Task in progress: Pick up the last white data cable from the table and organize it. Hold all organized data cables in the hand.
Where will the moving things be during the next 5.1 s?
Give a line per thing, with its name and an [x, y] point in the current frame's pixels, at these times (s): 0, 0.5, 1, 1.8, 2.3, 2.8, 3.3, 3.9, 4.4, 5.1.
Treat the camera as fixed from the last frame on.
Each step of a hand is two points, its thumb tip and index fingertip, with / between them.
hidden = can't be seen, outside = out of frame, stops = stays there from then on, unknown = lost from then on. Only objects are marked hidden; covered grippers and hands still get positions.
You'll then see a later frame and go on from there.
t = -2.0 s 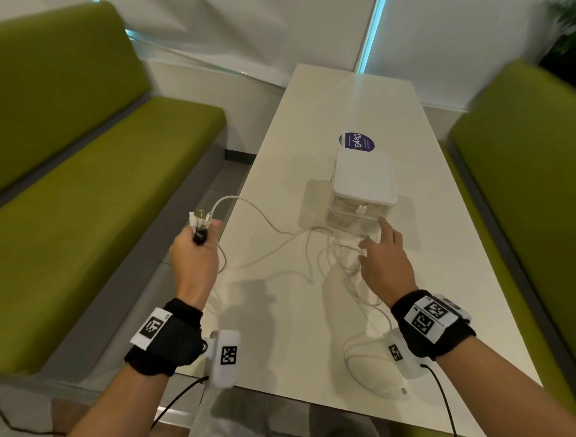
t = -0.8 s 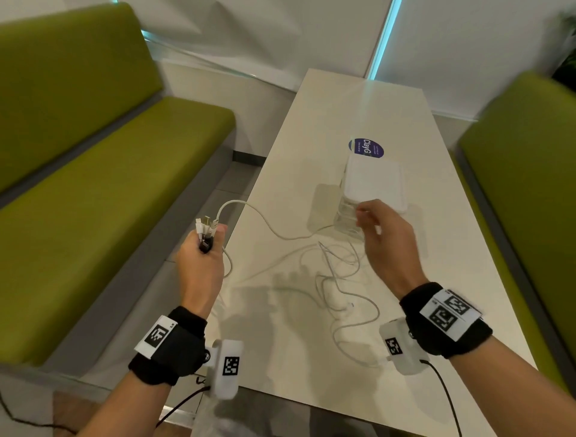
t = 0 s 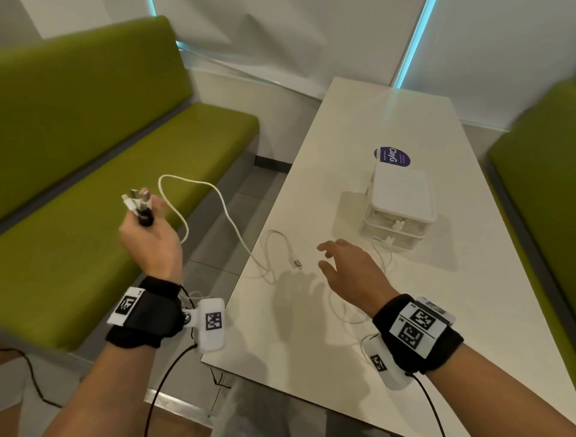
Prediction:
bundle of black and white data cables: [143, 213] [73, 189] outside [166, 196] [234, 227] [204, 237] [114, 204] [41, 168] [30, 155] [55, 141]
white data cable: [351, 308] [351, 308] [351, 308] [344, 270] [319, 258] [232, 222] [119, 177] [29, 112] [19, 100] hidden
left hand: [151, 196]/[157, 198] [71, 162]/[104, 177] outside/[15, 163] [178, 173]/[193, 195] [255, 220]/[249, 235] [217, 230]/[223, 236] [137, 192]/[144, 203] [64, 146]/[92, 158] [56, 130]/[76, 172] [97, 137]/[101, 121]
right hand: [322, 258]/[317, 244] [300, 270]/[296, 263] [324, 261]/[318, 264] [367, 250]/[353, 252] [311, 287]/[322, 296] [212, 245]/[214, 251] [145, 196]/[134, 179] [78, 135]/[87, 124] [82, 157]/[72, 146] [55, 174]/outside

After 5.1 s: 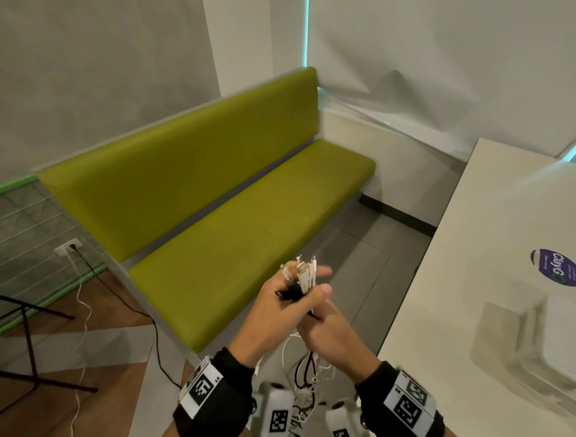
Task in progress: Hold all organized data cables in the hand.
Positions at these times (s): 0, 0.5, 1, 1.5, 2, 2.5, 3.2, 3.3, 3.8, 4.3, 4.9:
bundle of black and white data cables: [299, 287] [320, 276] [332, 283] [322, 280] [323, 285] [342, 267] [364, 250] [368, 250] [368, 257] [397, 247] [384, 255]
left hand: [327, 289]/[328, 269] [326, 229]/[340, 251] [336, 265]/[353, 268] [351, 251]/[340, 268] [358, 249]/[338, 280] [349, 325]/[346, 315] [324, 329]/[312, 334] [321, 331]/[313, 323] [290, 319]/[296, 303] [309, 356]/[322, 350] [293, 317]/[304, 309]
right hand: [290, 307]/[272, 298] [300, 284]/[316, 307] [314, 286]/[319, 294] [293, 286]/[306, 301] [303, 289]/[310, 291] [313, 263]/[339, 285] [332, 239]/[358, 272] [333, 240]/[356, 274] [338, 249]/[363, 277] [364, 237]/[393, 270] [350, 251]/[375, 269]

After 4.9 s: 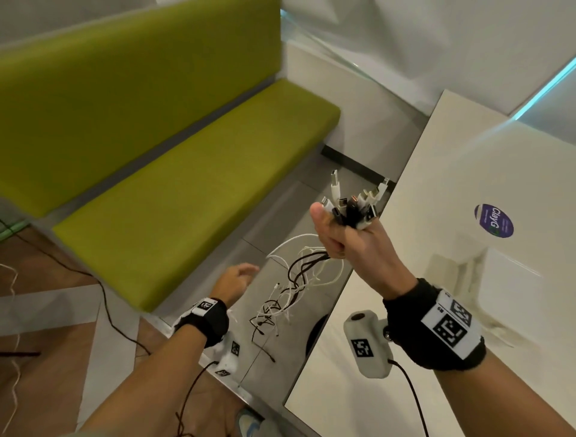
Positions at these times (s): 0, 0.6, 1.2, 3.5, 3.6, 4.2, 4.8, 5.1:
bundle of black and white data cables: [351, 216] [345, 215] [371, 192] [323, 166] [327, 160] [298, 206] [295, 227] [306, 202]
left hand: [249, 277]/[261, 268] [352, 260]/[357, 249] [312, 271]/[302, 293] [294, 301]/[286, 323] [291, 308]/[286, 328] [329, 273]/[309, 218] [307, 276]/[306, 275] [311, 262]/[304, 280]
right hand: [312, 211]/[340, 233] [305, 210]/[323, 241] [322, 194]/[366, 227] [287, 181]/[321, 203] [286, 183]/[315, 206] [274, 203]/[293, 226] [273, 231]/[294, 254] [283, 200]/[298, 227]

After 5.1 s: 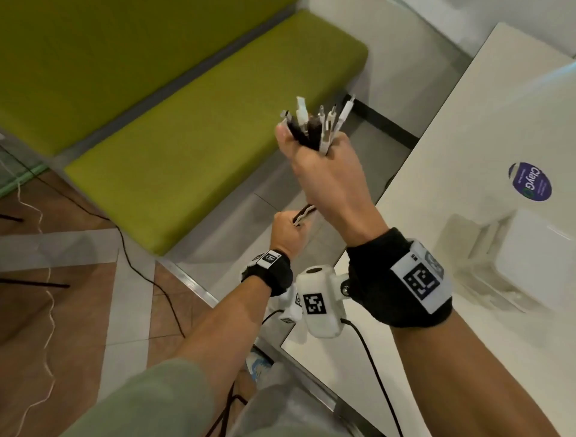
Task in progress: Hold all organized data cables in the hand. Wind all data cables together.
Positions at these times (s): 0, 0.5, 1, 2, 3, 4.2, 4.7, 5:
bundle of black and white data cables: [311, 138] [323, 108] [325, 167] [418, 240] [558, 403] [572, 415] [560, 411] [513, 401]
left hand: [315, 211]/[306, 229] [314, 221]/[305, 234] [301, 245]/[280, 260] [346, 271]/[338, 272] [473, 408]/[432, 371] [460, 388]/[423, 365] [453, 379]/[414, 360] [482, 378]/[443, 360]
right hand: [281, 127]/[297, 161] [283, 101]/[312, 141] [292, 158]/[320, 194] [413, 226]/[432, 262] [555, 392]/outside [562, 392]/outside [547, 383]/[565, 430] [517, 378]/[483, 363]

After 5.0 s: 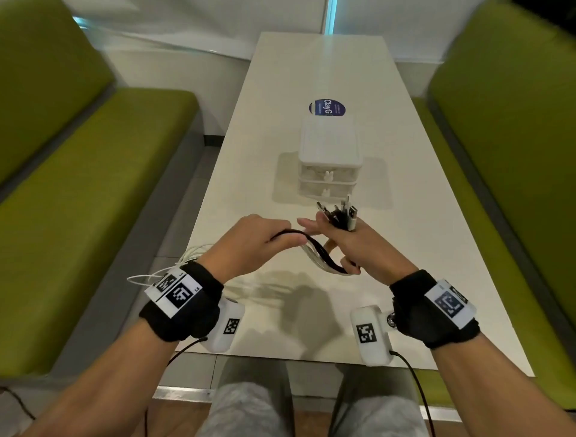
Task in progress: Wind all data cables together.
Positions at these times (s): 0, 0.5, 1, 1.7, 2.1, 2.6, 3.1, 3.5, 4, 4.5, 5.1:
bundle of black and white data cables: [335, 236] [326, 247] [328, 256] [322, 247] [329, 247] [344, 241] [329, 242] [327, 249] [327, 242] [332, 243] [331, 234]
left hand: [303, 235]/[281, 246] [308, 235]/[287, 249] [314, 241]/[291, 250] [295, 229]/[273, 241] [290, 236]/[276, 248] [291, 241]/[260, 260] [317, 243]/[305, 271] [325, 264]/[303, 282] [331, 266]/[307, 285] [330, 272]/[306, 286] [326, 264]/[304, 280]
right hand: [314, 212]/[299, 223] [306, 219]/[305, 260] [307, 234]/[313, 263] [295, 217]/[315, 251] [302, 216]/[325, 248] [325, 213]/[350, 248] [307, 220]/[295, 227] [299, 235]/[307, 242] [311, 211]/[310, 240] [326, 207]/[305, 220] [317, 195]/[323, 226]

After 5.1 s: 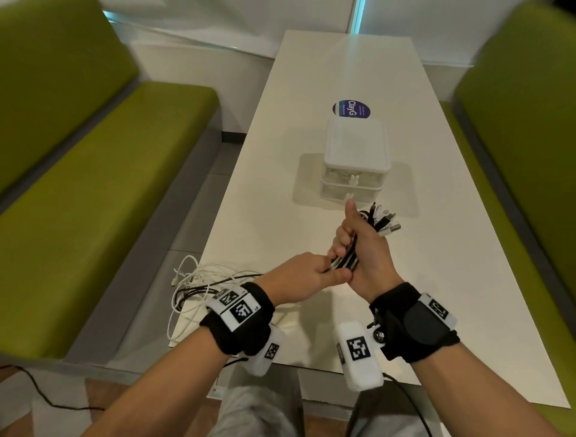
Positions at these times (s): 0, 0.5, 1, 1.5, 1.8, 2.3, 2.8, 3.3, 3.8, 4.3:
bundle of black and white data cables: [358, 241] [361, 241] [365, 245] [352, 232] [349, 229] [354, 228] [360, 227] [347, 234] [332, 251] [317, 255]
left hand: [351, 272]/[327, 287] [350, 275]/[326, 278] [293, 287]/[265, 290] [220, 214]/[204, 226] [218, 256]/[204, 250] [186, 255]/[205, 220] [331, 264]/[314, 265] [323, 270]/[292, 273] [325, 275]/[317, 275] [323, 276]/[303, 280]
right hand: [347, 201]/[351, 234] [338, 208]/[361, 238] [351, 210]/[380, 234] [338, 200]/[363, 224] [325, 199]/[350, 218] [332, 196]/[353, 215] [339, 193]/[359, 215] [315, 215]/[336, 235] [294, 225]/[291, 238] [277, 251]/[299, 273]

